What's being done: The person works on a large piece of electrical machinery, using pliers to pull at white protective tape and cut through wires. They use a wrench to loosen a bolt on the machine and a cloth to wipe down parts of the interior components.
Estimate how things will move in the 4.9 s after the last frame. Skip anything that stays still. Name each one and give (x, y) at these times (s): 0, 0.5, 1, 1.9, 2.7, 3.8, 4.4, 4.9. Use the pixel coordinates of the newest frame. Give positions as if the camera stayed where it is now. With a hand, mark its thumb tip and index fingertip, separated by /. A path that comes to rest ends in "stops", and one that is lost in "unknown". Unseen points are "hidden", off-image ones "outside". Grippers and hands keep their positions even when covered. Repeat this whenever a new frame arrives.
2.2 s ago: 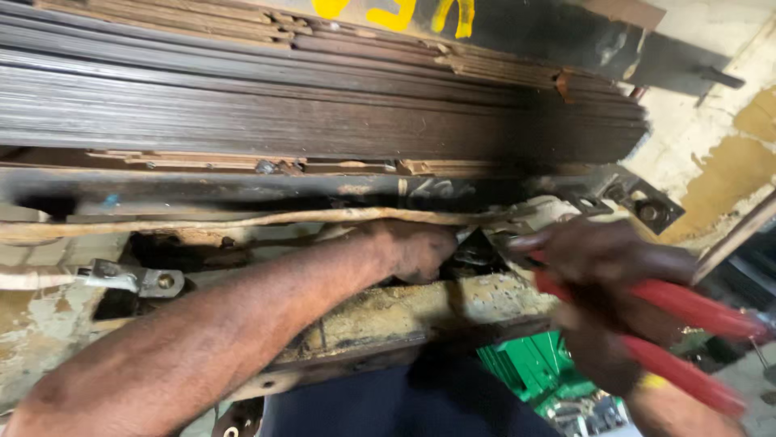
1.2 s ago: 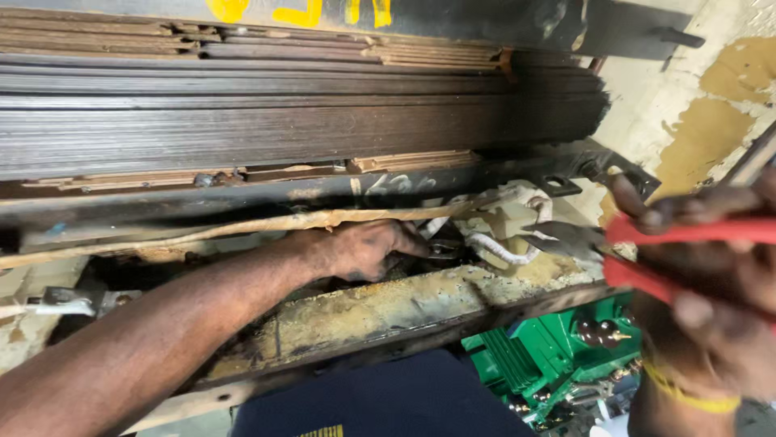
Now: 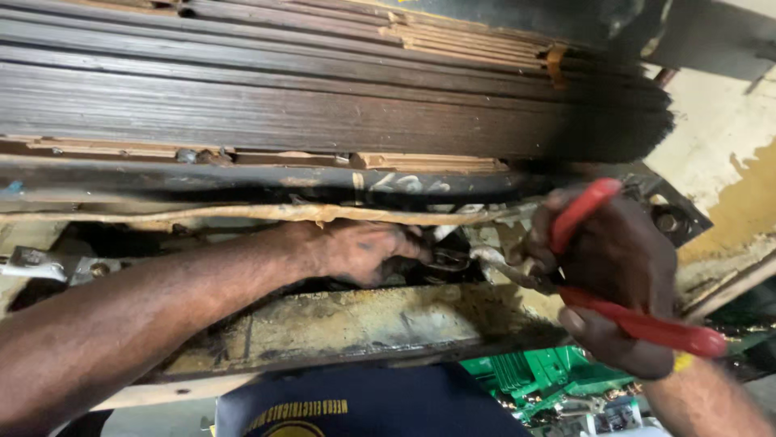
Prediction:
red-handled pliers: (582, 277) (618, 336) (642, 304) (592, 250) (557, 357) (476, 245) outside (612, 364)
left hand: (368, 270)/(423, 259) (388, 252)/(431, 244) (380, 252)/(426, 242) (381, 254)/(424, 239) (392, 247)/(433, 227) (387, 248)/(424, 230) (380, 252)/(410, 233) (374, 251)/(401, 230)
right hand: (564, 316)/(555, 213) (580, 371)/(584, 251) (601, 334)/(614, 237) (549, 277)/(567, 175) (518, 369)/(573, 334) (445, 233)/(450, 212) (740, 413)/outside outside

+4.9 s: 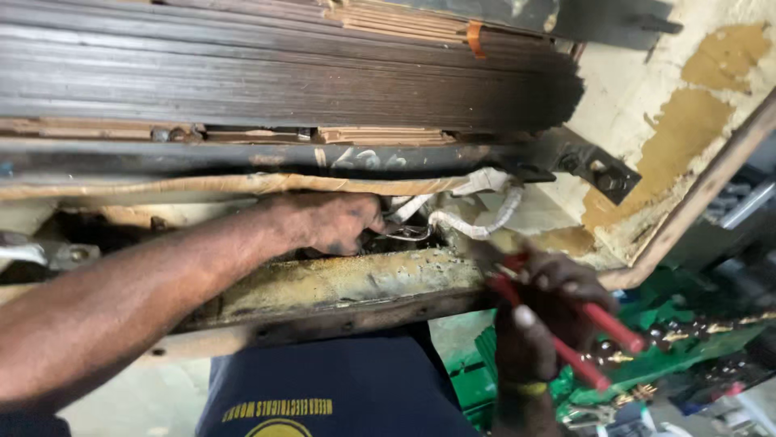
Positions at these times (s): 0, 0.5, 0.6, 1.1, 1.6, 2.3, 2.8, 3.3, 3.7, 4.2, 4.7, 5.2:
red-handled pliers: (546, 303) (682, 349) (704, 354) (501, 186) (490, 123) (401, 200) (521, 173) (536, 196) (551, 194) (517, 213) (496, 205) (481, 225)
left hand: (344, 251)/(369, 232) (339, 243)/(368, 222) (335, 242)/(364, 219) (354, 250)/(374, 230) (369, 251)/(387, 233) (378, 245)/(395, 232) (382, 249)/(397, 240) (370, 260)/(400, 248) (350, 269)/(383, 236) (442, 250)/(464, 243) (446, 254)/(469, 239) (383, 249)/(395, 209)
right hand: (672, 344)/(700, 327) (701, 363)/(714, 347) (709, 367)/(721, 351) (463, 213)/(494, 164) (455, 152)/(478, 92) (375, 204)/(381, 183) (513, 190)/(553, 141) (539, 210)/(567, 145) (554, 212)/(576, 130) (510, 250)/(465, 188) (491, 242)/(480, 159) (476, 269)/(459, 177)

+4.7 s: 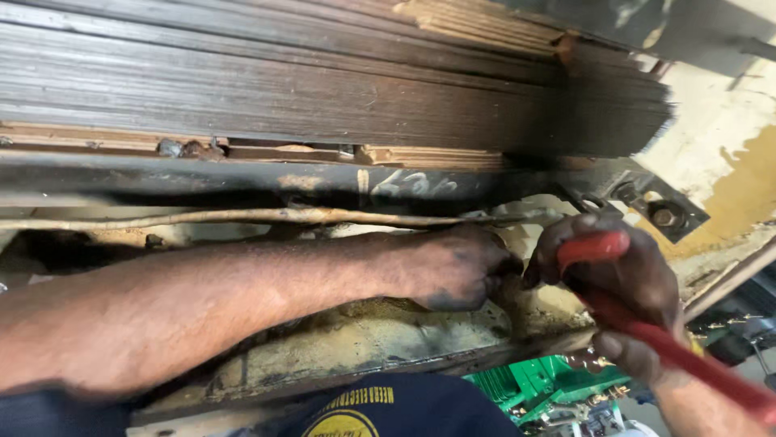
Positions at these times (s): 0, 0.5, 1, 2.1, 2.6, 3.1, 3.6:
red-handled pliers: (612, 297) (569, 300) (567, 292) (574, 297) (585, 253) (724, 421) (519, 357)
left hand: (481, 283)/(507, 269) (426, 286)/(437, 235) (425, 309)/(417, 242) (427, 347)/(432, 235) (426, 345)/(434, 238) (437, 338)/(438, 237) (460, 369)/(467, 253)
right hand: (606, 347)/(588, 229) (558, 351)/(547, 236) (562, 340)/(541, 209) (576, 342)/(571, 181) (595, 292)/(598, 155) outside (505, 348)/(539, 348)

